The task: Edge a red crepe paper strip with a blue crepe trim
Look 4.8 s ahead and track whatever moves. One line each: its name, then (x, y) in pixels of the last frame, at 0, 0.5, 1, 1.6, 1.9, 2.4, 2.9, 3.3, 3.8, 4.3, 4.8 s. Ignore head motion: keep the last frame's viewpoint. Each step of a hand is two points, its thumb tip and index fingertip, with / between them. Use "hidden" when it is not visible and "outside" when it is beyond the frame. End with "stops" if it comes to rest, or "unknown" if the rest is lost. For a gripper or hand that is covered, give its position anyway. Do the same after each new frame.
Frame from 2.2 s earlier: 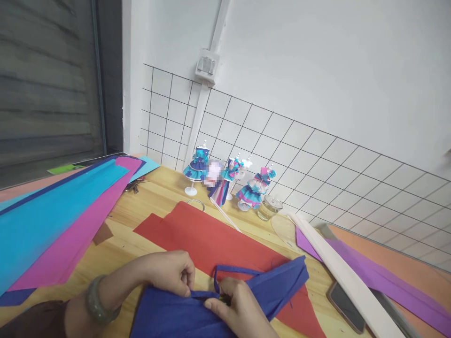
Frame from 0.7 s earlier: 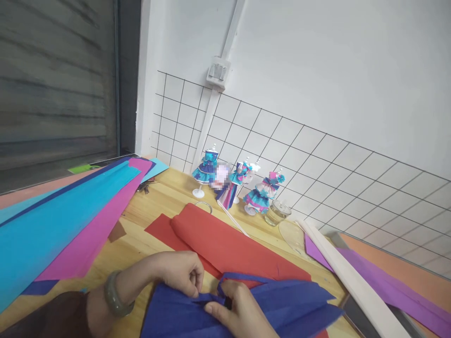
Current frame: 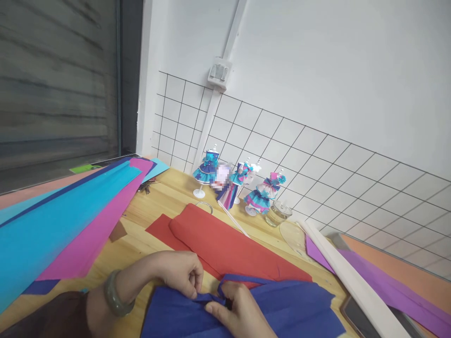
small scissors: (227, 303) (228, 303) (222, 304) (218, 303) (218, 302) (218, 302) (218, 302) (213, 301) (214, 301) (216, 301) (208, 298)
left hand: (190, 299)/(196, 298) (184, 298)/(188, 298) (184, 299)/(189, 299) (184, 300)/(189, 299) (183, 300)/(189, 298) (182, 297)/(189, 297) (182, 294)/(186, 296) (182, 293)/(186, 295) (182, 292)/(186, 294) (180, 295)/(186, 294) (180, 289)/(184, 291)
right hand: (207, 305)/(222, 311) (207, 306)/(223, 311) (204, 307)/(219, 311) (201, 305)/(214, 310) (201, 305)/(211, 310) (201, 303)/(211, 312) (200, 304)/(210, 310) (198, 305)/(208, 313) (199, 301)/(206, 311) (199, 300)/(204, 309) (199, 301)/(204, 307)

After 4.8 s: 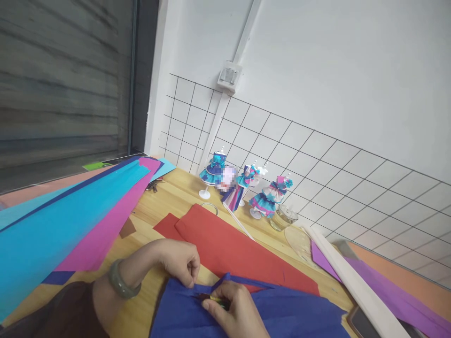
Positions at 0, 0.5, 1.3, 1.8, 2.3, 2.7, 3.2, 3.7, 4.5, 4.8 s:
dark blue crepe paper sheet: (266, 314) (264, 312) (258, 312) (257, 312) (258, 313) (256, 311) (254, 310) stops
narrow blue crepe trim strip: (240, 280) (238, 279) (232, 279) (231, 278) stops
small scissors: (214, 299) (211, 298) (210, 297) (213, 299) (215, 300) (212, 299) (205, 297) stops
left hand: (188, 288)/(191, 289) (188, 290)/(193, 289) (187, 292)/(190, 290) (187, 293)/(190, 290) (185, 295)/(190, 290) (183, 291)/(190, 289) (184, 293)/(191, 287) (180, 297)/(193, 287) stops
right hand: (206, 301)/(211, 307) (204, 300)/(208, 306) (197, 299)/(201, 305) (197, 299)/(201, 307) (198, 298)/(202, 308) (197, 300)/(201, 306) (191, 298)/(197, 307) stops

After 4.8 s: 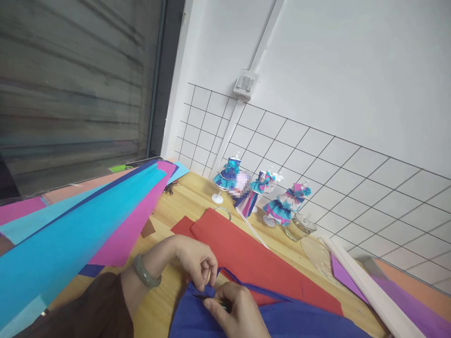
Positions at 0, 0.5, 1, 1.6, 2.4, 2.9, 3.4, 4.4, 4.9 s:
narrow blue crepe trim strip: (247, 285) (247, 286) (247, 287) (247, 288) (249, 289) (255, 289) (266, 289) (291, 303) (288, 314)
small scissors: (225, 304) (219, 302) (219, 303) (218, 303) (205, 305) hidden hidden hidden hidden
left hand: (198, 298)/(210, 289) (197, 298)/(211, 288) (197, 303)/(211, 288) (199, 300)/(211, 287) (198, 298)/(211, 288) (198, 296)/(207, 291) (206, 283)/(209, 282) (218, 275)/(215, 269) (221, 278)/(218, 273)
right hand: (209, 302)/(217, 314) (203, 296)/(217, 311) (201, 293)/(217, 311) (200, 291)/(215, 309) (200, 308)/(208, 319) unknown

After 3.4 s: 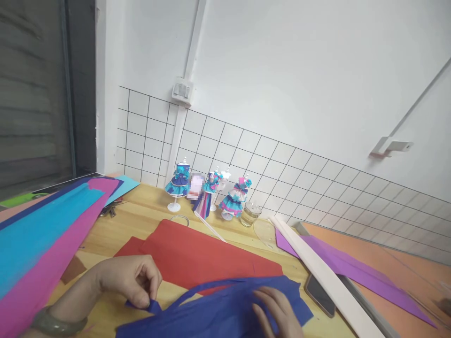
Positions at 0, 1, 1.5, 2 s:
narrow blue crepe trim strip: (211, 284) (232, 288) (232, 299) (218, 304)
left hand: (145, 307)/(153, 304) (164, 292)/(163, 286) (168, 294)/(166, 289) (167, 306)/(172, 302)
right hand: (248, 301)/(243, 288) (255, 281)/(268, 294) unknown

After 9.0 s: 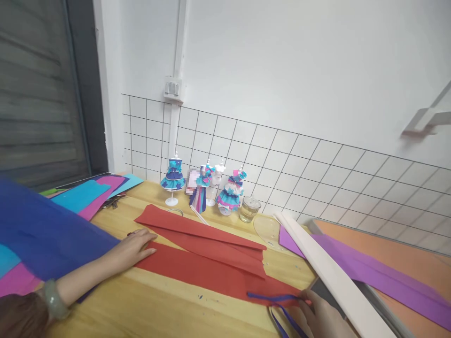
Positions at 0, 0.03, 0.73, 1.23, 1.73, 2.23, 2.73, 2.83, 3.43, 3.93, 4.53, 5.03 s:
narrow blue crepe trim strip: (278, 302) (279, 304) (284, 331) (240, 306) (261, 326) (262, 334) (230, 329) (216, 323) (164, 297) (169, 294) (173, 283) (175, 284)
red crepe paper strip: (204, 273) (206, 273) (207, 276) (205, 270) (209, 283) (218, 287) (211, 285) (207, 282) (193, 269) (195, 269) (199, 269) (199, 269)
left hand: (154, 248)/(156, 240) (156, 248)/(158, 240) (163, 256)/(167, 247) (149, 246)/(153, 236) outside/(215, 301) outside/(216, 295) (154, 284)/(151, 282) (153, 279)/(152, 277) (153, 265)/(158, 261) (156, 254)/(153, 265) (156, 286)/(166, 277) (158, 286)/(161, 290)
right hand: (301, 301)/(297, 306) (301, 301)/(297, 306) (289, 282)/(285, 294) (250, 295)/(260, 314) (287, 273)/(287, 288) (279, 278)/(276, 289) (234, 318)/(230, 325) (222, 312)/(220, 322) (166, 296)/(164, 302) (174, 292)/(171, 302) (174, 281)/(176, 302) (174, 283)/(180, 302)

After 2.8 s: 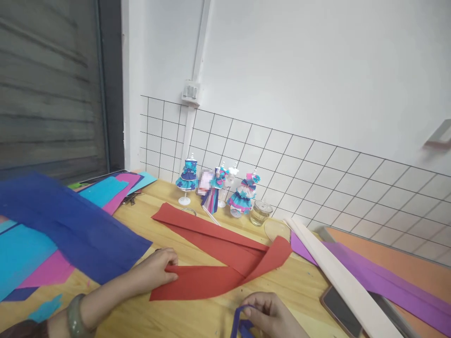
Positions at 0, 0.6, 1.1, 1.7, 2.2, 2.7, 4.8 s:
narrow blue crepe trim strip: (238, 319) (187, 291) (189, 289) (194, 279) (196, 280) (201, 293) (178, 292)
red crepe paper strip: (225, 280) (211, 267) (214, 267) (219, 267) (219, 267) (219, 267) (218, 274)
left hand: (174, 273)/(173, 272) (174, 261)/(177, 257) (177, 250)/(173, 260) (178, 280)/(187, 273) (181, 280)/(183, 284) (173, 278)/(177, 282) (173, 256)/(171, 258)
right hand: (244, 310)/(241, 319) (189, 291)/(186, 296) (194, 287)/(191, 296) (195, 277)/(196, 296) (196, 278)/(201, 297) (207, 277)/(214, 295) (182, 288)/(176, 296)

